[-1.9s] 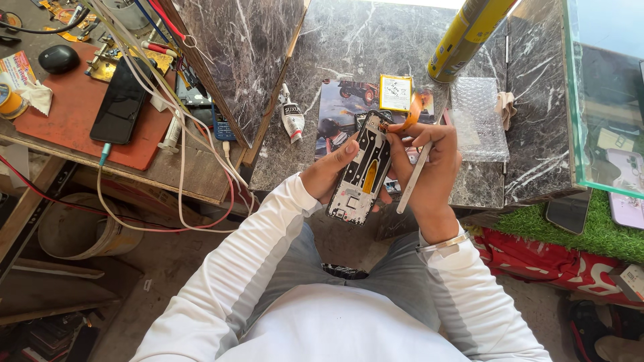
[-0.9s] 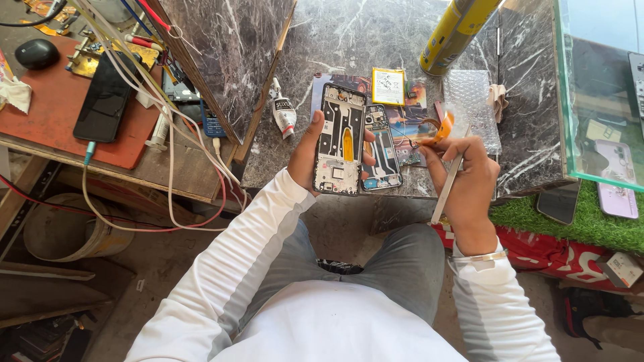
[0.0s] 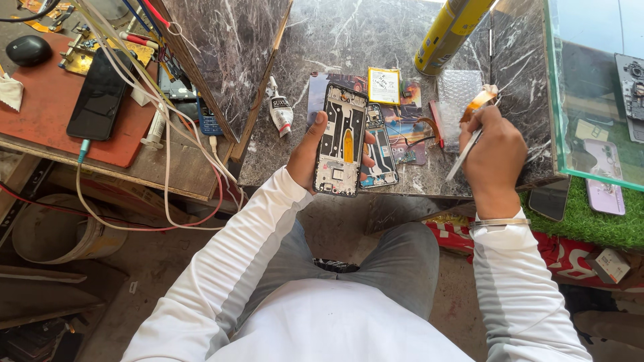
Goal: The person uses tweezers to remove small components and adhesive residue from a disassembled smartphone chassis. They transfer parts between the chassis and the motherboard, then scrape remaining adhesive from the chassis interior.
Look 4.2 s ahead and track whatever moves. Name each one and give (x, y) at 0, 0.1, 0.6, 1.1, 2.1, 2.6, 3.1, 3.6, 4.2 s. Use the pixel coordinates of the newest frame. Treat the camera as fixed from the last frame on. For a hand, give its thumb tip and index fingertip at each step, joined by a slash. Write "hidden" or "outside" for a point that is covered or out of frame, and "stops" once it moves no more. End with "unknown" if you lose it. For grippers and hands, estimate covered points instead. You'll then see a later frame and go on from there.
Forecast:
black and silver smartphone chassis: (340, 141) (341, 139) (352, 153) (347, 168) (335, 137) (311, 139) (322, 136) (329, 139) (322, 135)
metal tweezers: (466, 151) (467, 150) (526, 186) (440, 180) (408, 208) (406, 237) (394, 210) (396, 208) (383, 215)
orange flex cable in clear film: (475, 104) (462, 112) (454, 121) stops
left hand: (320, 103)/(370, 118) (319, 103)/(372, 115) (332, 119)/(382, 127) (337, 139)/(383, 138) (294, 148)/(346, 97) (307, 120)/(329, 95) (306, 104)/(350, 91) (311, 106)/(355, 96) (310, 107)/(345, 91)
right hand: (463, 121)/(475, 124) (465, 123)/(475, 125) (536, 149)/(499, 140) (407, 158)/(413, 142) (379, 180)/(391, 178) (383, 208)/(383, 188) (361, 192)/(359, 178) (362, 190)/(366, 185) (353, 188)/(362, 183)

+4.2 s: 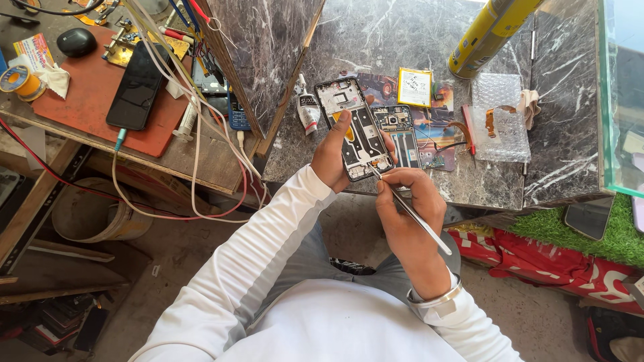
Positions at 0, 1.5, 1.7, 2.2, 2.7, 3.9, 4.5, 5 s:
metal tweezers: (411, 210) (419, 206) (417, 204) (414, 203) (403, 210) (456, 216) (435, 225) (436, 220)
left hand: (345, 100)/(379, 87) (347, 103)/(377, 88) (349, 102)/(379, 88) (349, 102)/(379, 89) (348, 100)/(378, 88) (336, 102)/(360, 84) (341, 103)/(368, 90) (345, 102)/(375, 90)
right hand: (382, 183)/(391, 178) (388, 186)/(393, 181) (386, 184)/(392, 179) (383, 183)/(391, 177) (378, 188)/(389, 183) (429, 191)/(439, 187) (411, 202)/(420, 199) (410, 201)/(418, 195)

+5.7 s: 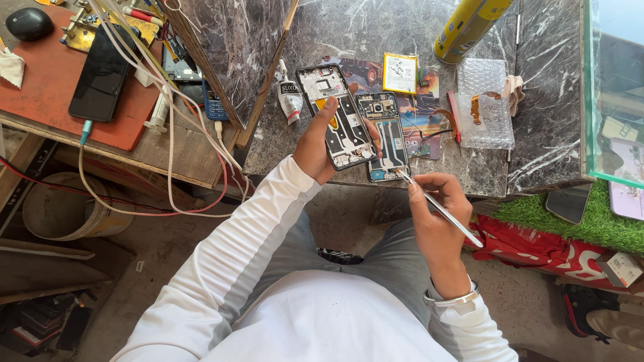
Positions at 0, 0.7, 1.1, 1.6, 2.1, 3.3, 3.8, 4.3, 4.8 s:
metal tweezers: (440, 207) (412, 213) (409, 203) (409, 196) (412, 188) (410, 191) (400, 200) (403, 193) (407, 185)
right hand: (414, 186)/(419, 180) (384, 195)/(391, 186) (376, 184)/(385, 172) (373, 179)/(383, 162) (372, 177)/(382, 143) (373, 171)/(388, 142) (368, 173)/(389, 155) (374, 168)/(395, 152) (373, 163)/(394, 144)

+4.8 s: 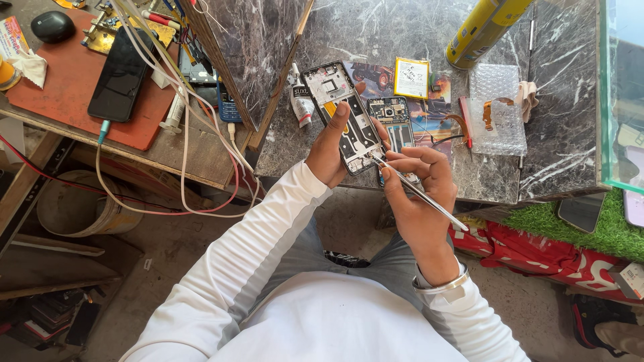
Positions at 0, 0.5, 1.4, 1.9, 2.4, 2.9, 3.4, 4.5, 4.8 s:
black and silver smartphone chassis: (343, 118) (345, 121) (372, 113) (378, 124) (379, 122) (378, 118) (393, 113) (399, 124) (395, 122)
metal tweezers: (419, 192) (417, 191) (426, 197) (432, 197) (430, 197) (427, 196) (422, 191) (454, 179) (446, 186)
left hand: (340, 102)/(364, 84) (339, 102)/(368, 82) (376, 132)/(371, 103) (374, 127)/(385, 97) (372, 128)/(380, 91) (370, 129)/(375, 85) (376, 162)/(382, 90) (395, 166)/(395, 104) (391, 165)/(389, 99)
right hand: (385, 169)/(407, 151) (387, 169)/(405, 154) (391, 178)/(403, 168) (393, 180)/(402, 166) (390, 180)/(400, 165) (391, 181)/(396, 172) (393, 180)/(396, 171) (417, 173)/(420, 168) (408, 177)/(409, 169)

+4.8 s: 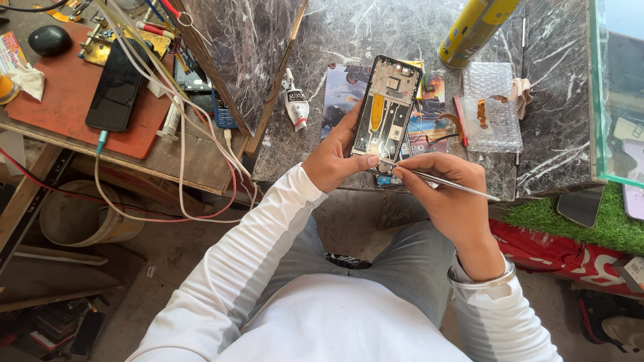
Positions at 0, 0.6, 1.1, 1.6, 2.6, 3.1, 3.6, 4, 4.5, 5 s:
metal tweezers: (441, 180) (432, 162) (449, 171) (444, 175) (423, 189) (426, 160) (431, 148) (436, 159) (434, 173) (444, 166)
left hand: (382, 160)/(379, 92) (373, 164)/(371, 86) (378, 169)/(377, 94) (374, 170)/(370, 95) (368, 168)/(370, 89) (362, 168)/(377, 94) (368, 164)/(368, 83) (371, 161)/(370, 85) (372, 158)/(373, 85) (366, 159)/(371, 87)
right hand: (401, 172)/(402, 164) (397, 167)/(396, 161) (403, 171)/(403, 165) (398, 174)/(398, 165) (387, 181)/(392, 161) (394, 181)/(387, 171) (392, 170)/(390, 161) (393, 169)/(398, 165) (391, 174)/(400, 168) (395, 160)/(406, 152)

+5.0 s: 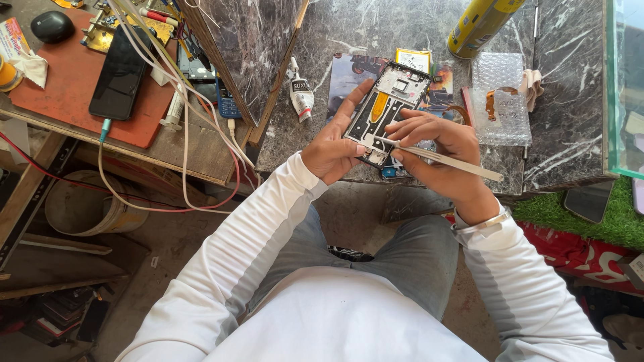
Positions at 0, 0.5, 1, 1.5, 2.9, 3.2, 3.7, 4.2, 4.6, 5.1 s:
black and silver smartphone chassis: (386, 114) (388, 86) (390, 87) (396, 90) (386, 84) (387, 92) (390, 94) (392, 79) stops
metal tweezers: (440, 158) (437, 162) (425, 171) (438, 166) (441, 162) (443, 164) (440, 165) (423, 179) stops
left hand: (365, 149)/(372, 79) (364, 143)/(362, 55) (369, 144)/(364, 59) (371, 149)/(368, 63) (363, 135)/(362, 58) (369, 136)/(367, 65) (356, 138)/(371, 69) (365, 126)/(367, 53) stops

